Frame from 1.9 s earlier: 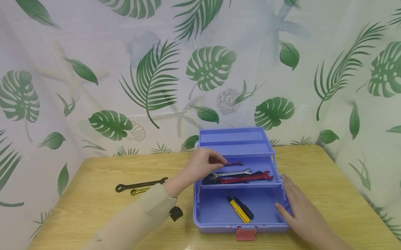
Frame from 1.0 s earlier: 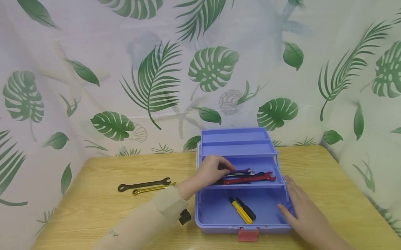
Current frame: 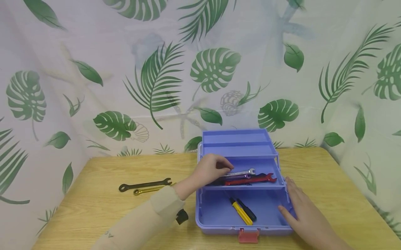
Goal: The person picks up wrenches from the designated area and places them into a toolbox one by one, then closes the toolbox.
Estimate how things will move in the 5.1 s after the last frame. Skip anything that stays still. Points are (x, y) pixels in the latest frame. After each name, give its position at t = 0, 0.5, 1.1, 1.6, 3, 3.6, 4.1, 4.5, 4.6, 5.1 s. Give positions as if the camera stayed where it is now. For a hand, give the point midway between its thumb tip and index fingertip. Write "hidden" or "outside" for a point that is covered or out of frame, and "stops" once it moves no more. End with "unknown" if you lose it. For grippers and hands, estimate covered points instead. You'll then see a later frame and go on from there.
left hand: (235, 166) (230, 167) (211, 164) (194, 159) (168, 168) (163, 173) (160, 176) (161, 177) stops

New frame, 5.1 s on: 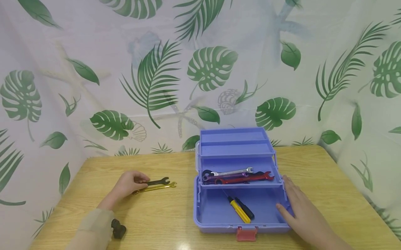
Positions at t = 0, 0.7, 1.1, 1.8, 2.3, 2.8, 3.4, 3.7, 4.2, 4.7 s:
black wrench: (146, 183) (145, 183) (146, 182) (146, 182) (147, 181) (151, 178) (159, 174) (165, 172) (180, 171) (197, 169)
left hand: (160, 178) (160, 179) (160, 178) (159, 178) (159, 177) (163, 174) (170, 171) (175, 169) (188, 167) (202, 166)

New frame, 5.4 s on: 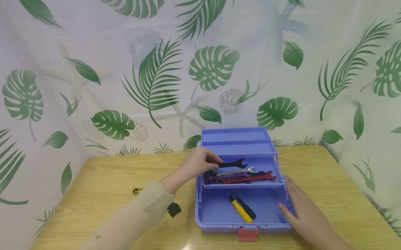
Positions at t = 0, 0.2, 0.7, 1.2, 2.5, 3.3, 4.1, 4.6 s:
black wrench: (221, 165) (227, 169) (238, 169) (241, 172) (234, 171) stops
left hand: (225, 162) (230, 165) (241, 165) (243, 165) (236, 163) (221, 162) (193, 161) (179, 166)

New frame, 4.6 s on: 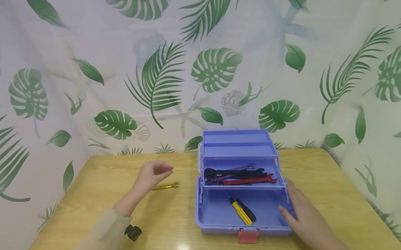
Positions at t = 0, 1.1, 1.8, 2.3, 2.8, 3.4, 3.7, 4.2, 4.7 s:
gold wrench: (159, 187) (159, 187) (157, 186) (158, 186) (158, 187) (159, 188) (160, 188) (162, 182) (171, 177)
left hand: (181, 167) (167, 177) (166, 181) (167, 183) (167, 183) (167, 184) (168, 183) (169, 178) (176, 174)

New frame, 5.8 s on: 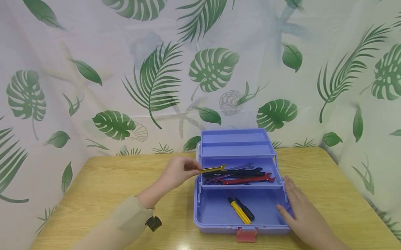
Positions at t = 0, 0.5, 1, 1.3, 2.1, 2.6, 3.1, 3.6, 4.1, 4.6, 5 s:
gold wrench: (206, 171) (223, 170) (230, 171) (231, 172) (228, 175) stops
left hand: (206, 167) (223, 166) (230, 167) (233, 168) (233, 167) (228, 165) (216, 156) (205, 152) (199, 152) (205, 153) (207, 152)

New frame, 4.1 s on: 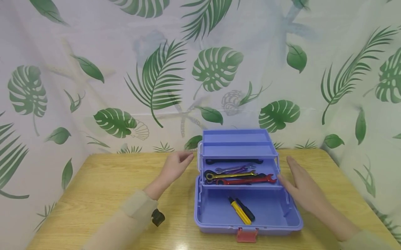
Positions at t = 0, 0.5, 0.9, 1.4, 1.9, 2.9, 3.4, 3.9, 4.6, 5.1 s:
left hand: (200, 152) (207, 153) (209, 152) (211, 151) (212, 152) (213, 151) (213, 150) (212, 148) (210, 150) (210, 157)
right hand: (282, 162) (277, 157) (273, 155) (274, 151) (274, 151) (275, 152) (280, 153) (284, 151) (287, 151) (291, 158)

